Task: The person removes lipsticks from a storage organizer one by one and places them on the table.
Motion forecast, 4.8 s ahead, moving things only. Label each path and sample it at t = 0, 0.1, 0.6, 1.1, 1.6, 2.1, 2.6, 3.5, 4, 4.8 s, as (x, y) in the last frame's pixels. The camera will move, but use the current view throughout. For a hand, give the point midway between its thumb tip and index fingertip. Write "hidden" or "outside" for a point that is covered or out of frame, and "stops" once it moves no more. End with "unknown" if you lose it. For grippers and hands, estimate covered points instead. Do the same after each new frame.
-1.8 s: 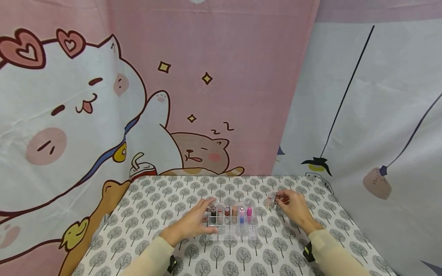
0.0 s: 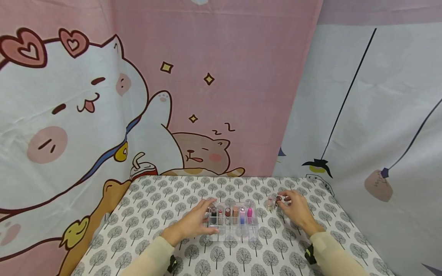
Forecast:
right hand: (284, 199) (284, 198) (282, 197) (276, 196) (271, 198) (266, 202) (262, 205) (257, 211) stops

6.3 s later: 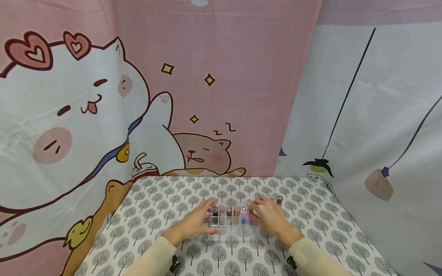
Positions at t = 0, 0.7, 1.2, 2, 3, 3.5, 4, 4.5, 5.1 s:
hot pink lipstick: (251, 215) (251, 214) (251, 211) (252, 204) (260, 200) (266, 199) (272, 199) (280, 200) (286, 201)
right hand: (254, 214) (255, 210) (255, 206) (258, 198) (267, 195) (273, 194) (279, 195) (286, 195) (294, 195)

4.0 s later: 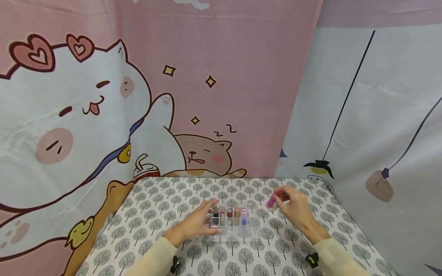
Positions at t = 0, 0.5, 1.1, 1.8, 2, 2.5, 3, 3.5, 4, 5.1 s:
hot pink lipstick: (272, 200) (280, 201) (287, 201) stops
right hand: (279, 196) (287, 196) (294, 196) (296, 198) (295, 198) (294, 198) (293, 200) (294, 201) (293, 200) (286, 197)

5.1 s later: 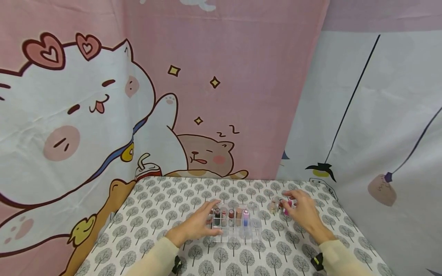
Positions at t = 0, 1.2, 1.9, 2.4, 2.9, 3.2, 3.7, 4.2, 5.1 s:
right hand: (288, 199) (263, 209) (257, 212) (252, 213) (250, 215) (251, 216) (250, 215) (250, 215) (251, 210)

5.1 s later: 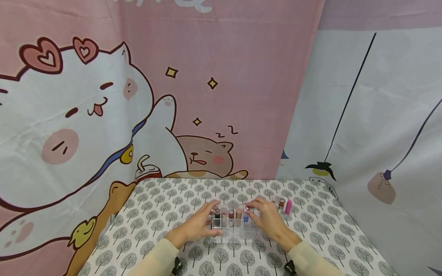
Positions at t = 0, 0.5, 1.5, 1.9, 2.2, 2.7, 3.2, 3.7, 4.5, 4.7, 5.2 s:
pink and blue gradient lipstick: (246, 215) (247, 212) (254, 207) (259, 206) (263, 203) (270, 199) (280, 194) (288, 194) (300, 195) (300, 197) (298, 202)
right hand: (251, 210) (252, 208) (262, 203) (266, 201) (270, 198) (279, 194) (289, 190) (296, 189) (307, 190) (308, 193) (306, 198)

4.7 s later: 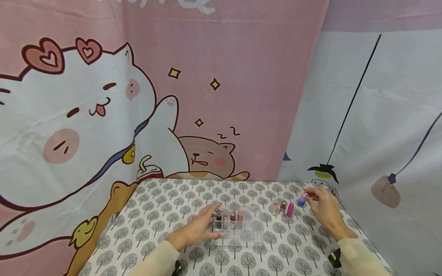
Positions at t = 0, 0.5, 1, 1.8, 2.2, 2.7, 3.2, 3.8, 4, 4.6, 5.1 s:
pink and blue gradient lipstick: (303, 200) (300, 205) (299, 209) stops
right hand: (310, 195) (308, 201) (306, 204) (305, 206) (306, 203) (302, 198) (289, 199) (272, 205) (265, 208) (251, 214) (246, 216)

